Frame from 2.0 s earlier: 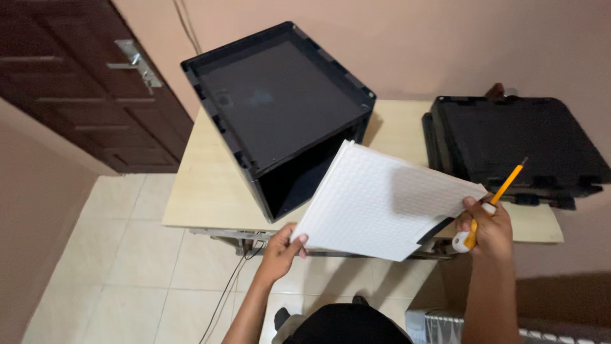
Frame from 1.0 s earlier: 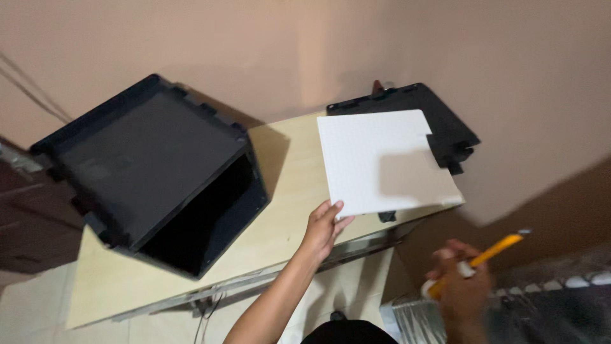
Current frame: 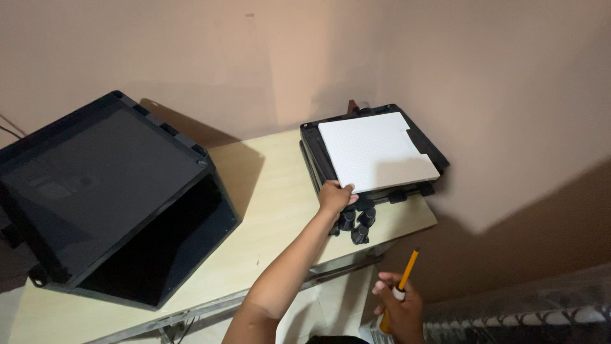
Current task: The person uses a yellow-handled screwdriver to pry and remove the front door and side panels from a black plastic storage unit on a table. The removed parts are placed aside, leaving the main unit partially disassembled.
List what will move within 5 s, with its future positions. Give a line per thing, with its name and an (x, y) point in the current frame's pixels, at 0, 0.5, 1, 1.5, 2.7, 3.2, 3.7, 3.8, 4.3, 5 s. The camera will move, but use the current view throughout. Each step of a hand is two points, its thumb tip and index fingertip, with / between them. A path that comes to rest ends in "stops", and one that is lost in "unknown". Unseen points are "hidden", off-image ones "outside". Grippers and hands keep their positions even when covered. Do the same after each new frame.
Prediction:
white plastic door panel: (374, 152) (377, 152) (377, 153) (377, 153) (346, 159) stops
yellow-handled screwdriver: (400, 290) (398, 288) (399, 283) (395, 283) (299, 261) (234, 156) (218, 143) (219, 144) (221, 169) (214, 218)
black plastic storage unit: (116, 201) (116, 201) (116, 201) (116, 201) (116, 201) (112, 196) (107, 197) (108, 196) (107, 202) (101, 206)
left hand: (353, 184)/(348, 187) (354, 189)/(344, 183) (357, 191)/(346, 184) (360, 193)/(349, 186) (179, 287)/(146, 285) (104, 281)/(56, 282) (89, 273)/(47, 267) (85, 273)/(44, 266) (44, 274)/(7, 256) (33, 264)/outside
right hand: (381, 285)/(381, 277) (378, 283)/(379, 275) (379, 281)/(381, 273) (375, 282)/(376, 274) (284, 264)/(282, 255) (209, 161)/(226, 146) (196, 149)/(211, 146) (197, 151)/(212, 147) (196, 175)/(212, 171) (182, 230)/(205, 214)

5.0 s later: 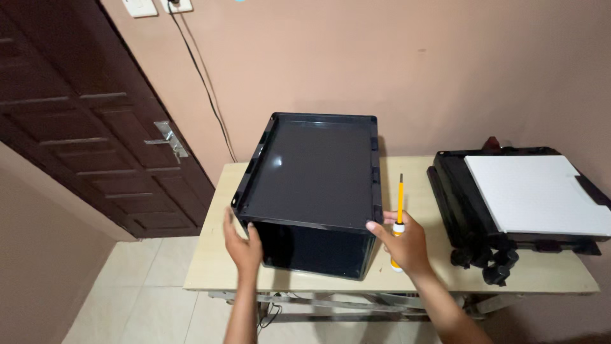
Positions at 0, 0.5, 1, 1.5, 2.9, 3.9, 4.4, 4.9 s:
yellow-handled screwdriver: (399, 223) (427, 239) (411, 162) (397, 150) (419, 253) (401, 284) (397, 285) (403, 288)
left hand: (248, 225)/(227, 210) (361, 226)/(357, 218) (356, 225)/(341, 218) (307, 229)/(300, 219) (245, 177)/(228, 173) (382, 231)/(379, 211) stops
right hand: (373, 226)/(386, 217) (412, 229)/(406, 228) (397, 154)/(398, 155) (386, 139)/(385, 143) (426, 243)/(408, 234) (397, 265)/(384, 272) (395, 263)/(386, 277) (400, 266)/(393, 282)

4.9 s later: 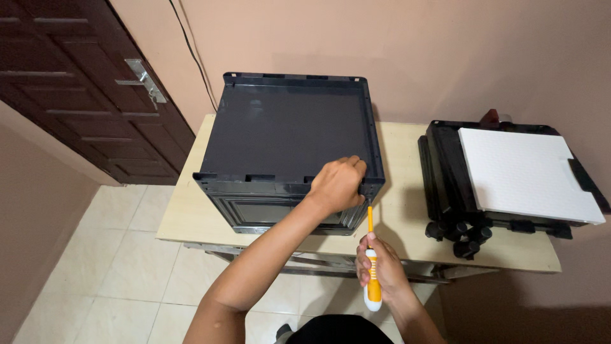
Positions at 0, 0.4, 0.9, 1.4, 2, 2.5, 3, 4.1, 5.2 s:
yellow-handled screwdriver: (371, 254) (382, 250) (371, 250) (366, 246) (361, 243) (361, 241) (399, 235) (388, 171) (406, 144)
left hand: (359, 198)/(357, 175) (359, 198)/(357, 175) (356, 198)/(355, 175) (332, 195)/(334, 173) (333, 194)/(333, 172) (331, 191)/(332, 169) (278, 191)/(250, 168) (280, 163)/(221, 170) (309, 199)/(252, 184)
right hand: (372, 233)/(363, 248) (382, 230)/(376, 245) (371, 229)/(363, 244) (366, 227)/(359, 241) (361, 225)/(353, 239) (360, 224)/(353, 238) (399, 220)/(392, 227) (367, 173)/(378, 176) (384, 135)/(396, 134)

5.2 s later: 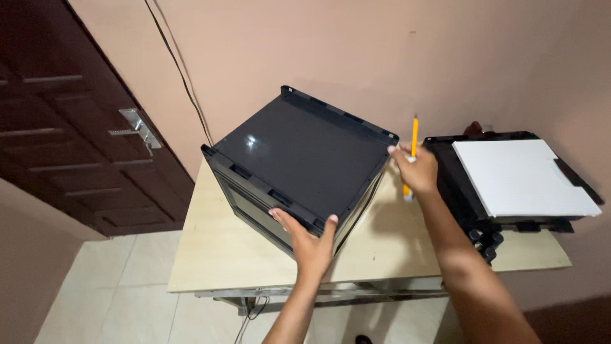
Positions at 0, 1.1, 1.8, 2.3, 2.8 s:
yellow-handled screwdriver: (411, 157) (383, 132) (383, 179) (377, 189) (403, 179)
black plastic storage unit: (301, 174) (323, 174) (309, 169) stops
left hand: (334, 217)/(274, 211) (282, 214)/(258, 188) (236, 169)/(247, 141) (242, 159)/(257, 135) (242, 168)/(204, 156)
right hand: (391, 151)/(400, 149) (371, 143)/(381, 139) (362, 188)/(376, 202) (357, 193)/(372, 211) (379, 168)/(395, 169)

